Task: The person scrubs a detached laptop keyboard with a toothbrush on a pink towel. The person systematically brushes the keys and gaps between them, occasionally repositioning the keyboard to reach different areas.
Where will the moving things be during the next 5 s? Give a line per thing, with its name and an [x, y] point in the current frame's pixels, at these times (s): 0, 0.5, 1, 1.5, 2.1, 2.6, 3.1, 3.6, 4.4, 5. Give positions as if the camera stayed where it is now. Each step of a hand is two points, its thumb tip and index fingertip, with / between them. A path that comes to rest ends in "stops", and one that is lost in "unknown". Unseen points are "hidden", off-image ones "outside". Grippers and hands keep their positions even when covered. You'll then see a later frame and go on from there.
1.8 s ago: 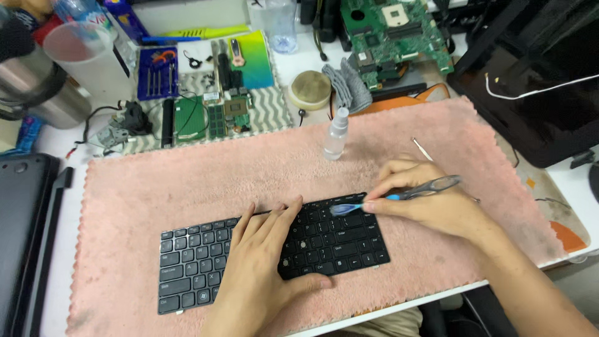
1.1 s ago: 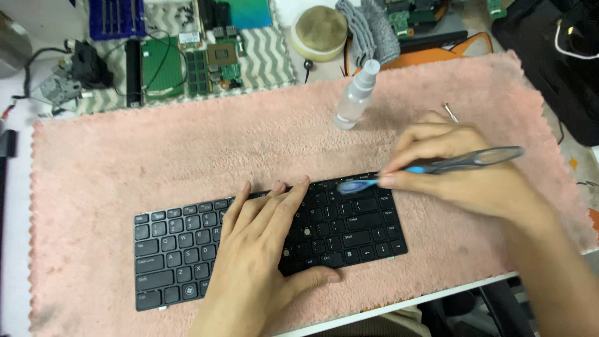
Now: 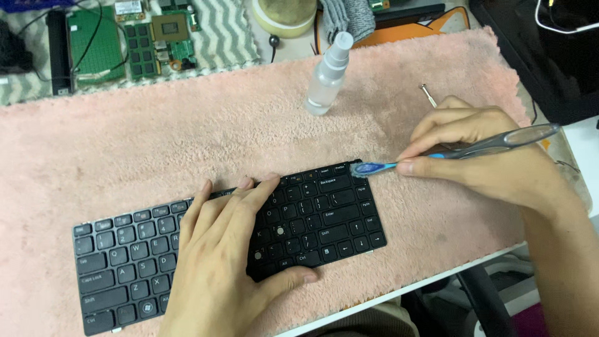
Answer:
blue and gray toothbrush: [451, 154] [422, 168] [412, 181] [438, 183] [460, 202] [451, 200] [430, 219] [428, 221] [452, 233] [481, 224]
black laptop keyboard: [234, 246] [238, 244] [238, 242] [235, 244] [237, 242] [242, 239] [248, 233] [251, 232] [249, 234] [240, 240]
right hand: [394, 176]/[390, 169] [371, 188]/[371, 181] [366, 196]/[368, 189] [388, 202]/[388, 199] [406, 217]/[405, 214] [401, 218]/[397, 210] [380, 237]/[379, 235] [376, 237]/[372, 234] [405, 248]/[398, 245] [445, 231]/[438, 227]

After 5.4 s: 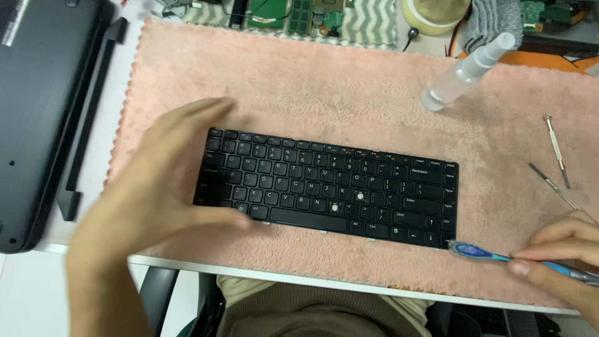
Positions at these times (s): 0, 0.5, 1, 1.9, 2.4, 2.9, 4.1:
blue and gray toothbrush: [548, 266] [517, 255] [422, 240] [241, 204] [323, 220] [496, 253] [410, 205]
black laptop keyboard: [326, 187] [324, 188] [319, 189] [313, 191] [324, 187] [332, 188] [326, 187]
left hand: [249, 236]/[235, 109] [202, 234]/[202, 126] [198, 233]/[199, 127] [191, 227]/[190, 125] [196, 219]/[196, 122] [199, 216]/[205, 126] [201, 226]/[207, 126]
right hand: [514, 266]/[511, 256] [467, 253]/[465, 245] [371, 238]/[369, 230] [203, 206]/[206, 203] [285, 219]/[286, 215] [445, 240]/[444, 238] [356, 208]/[358, 205]

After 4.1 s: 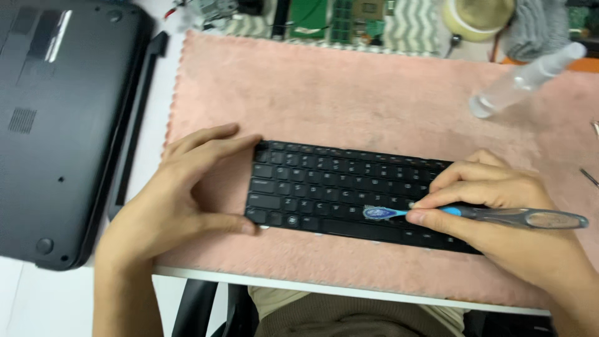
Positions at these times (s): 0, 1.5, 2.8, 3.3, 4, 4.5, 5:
blue and gray toothbrush: [468, 213] [597, 238] [323, 181] [362, 196] [589, 232] [478, 197] [305, 174]
black laptop keyboard: [379, 197] [361, 200] [371, 195] [374, 195] [368, 200] [374, 200] [383, 200]
left hand: [252, 239]/[256, 138] [237, 234]/[247, 141] [247, 235]/[249, 141] [246, 234]/[250, 140] [242, 234]/[250, 143] [247, 233]/[252, 142] [252, 236]/[254, 142]
right hand: [408, 217]/[409, 214] [532, 231]/[523, 215] [287, 190]/[284, 181] [326, 202]/[319, 195] [539, 230]/[534, 214] [429, 199]/[427, 194] [280, 179]/[281, 180]

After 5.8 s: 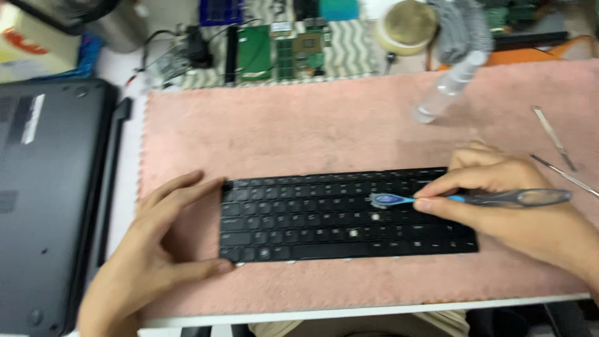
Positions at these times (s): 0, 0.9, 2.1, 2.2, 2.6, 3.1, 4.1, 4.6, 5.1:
blue and gray toothbrush: [466, 198] [483, 190] [389, 189] [435, 194] [586, 194] [409, 190] [301, 203] [283, 205] [283, 211]
black laptop keyboard: [346, 214] [346, 215] [346, 217] [350, 217] [345, 216] [353, 218] [335, 217] stops
left hand: [227, 273]/[218, 182] [235, 271]/[224, 182] [242, 267]/[222, 178] [244, 267]/[226, 178] [242, 268]/[227, 177] [246, 281]/[224, 182] [242, 283]/[214, 184] stops
right hand: [423, 205]/[417, 202] [436, 202]/[433, 199] [355, 193]/[343, 186] [397, 195]/[384, 186] [546, 194]/[533, 180] [361, 193]/[348, 181] [266, 201]/[255, 197] [258, 207]/[238, 196] [259, 213]/[243, 198]

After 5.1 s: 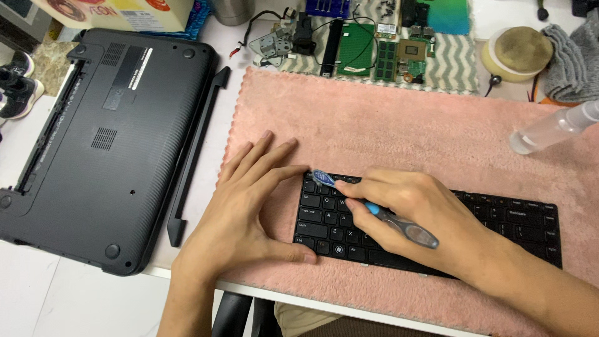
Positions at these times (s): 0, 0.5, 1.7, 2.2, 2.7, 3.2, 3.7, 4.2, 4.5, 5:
blue and gray toothbrush: [373, 208] [474, 238] [526, 280] [318, 238] [428, 264] outside [434, 277] [330, 256] [432, 280] outside
black laptop keyboard: [427, 227] [432, 229] [414, 227] [438, 232] [440, 230] [419, 228] [430, 232] [431, 236] [434, 234] [414, 227]
right hand: [349, 204]/[334, 186] [442, 222]/[426, 206] [507, 244]/[503, 247] [318, 224]/[316, 217] [411, 241]/[405, 231] [576, 267]/[569, 265] [413, 254]/[410, 257] [318, 237]/[314, 232] [410, 262]/[403, 249] [586, 282]/[578, 279]

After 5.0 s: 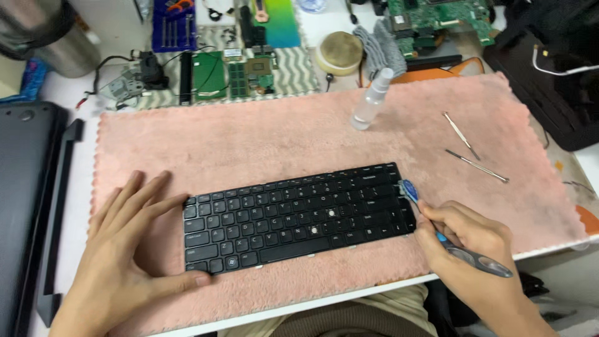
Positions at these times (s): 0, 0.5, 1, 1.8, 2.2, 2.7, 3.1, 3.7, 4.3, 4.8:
blue and gray toothbrush: [446, 242] [325, 263] [215, 289] [444, 257] [361, 277] [225, 296] [388, 268] [335, 293] [263, 301] [438, 273]
right hand: [422, 216]/[415, 215] [302, 244]/[298, 244] [197, 275]/[195, 275] [427, 233]/[416, 233] [339, 251]/[336, 256] [205, 280]/[205, 279] [369, 245]/[362, 254] [308, 274]/[297, 259] [239, 280]/[233, 279] [414, 248]/[401, 237]

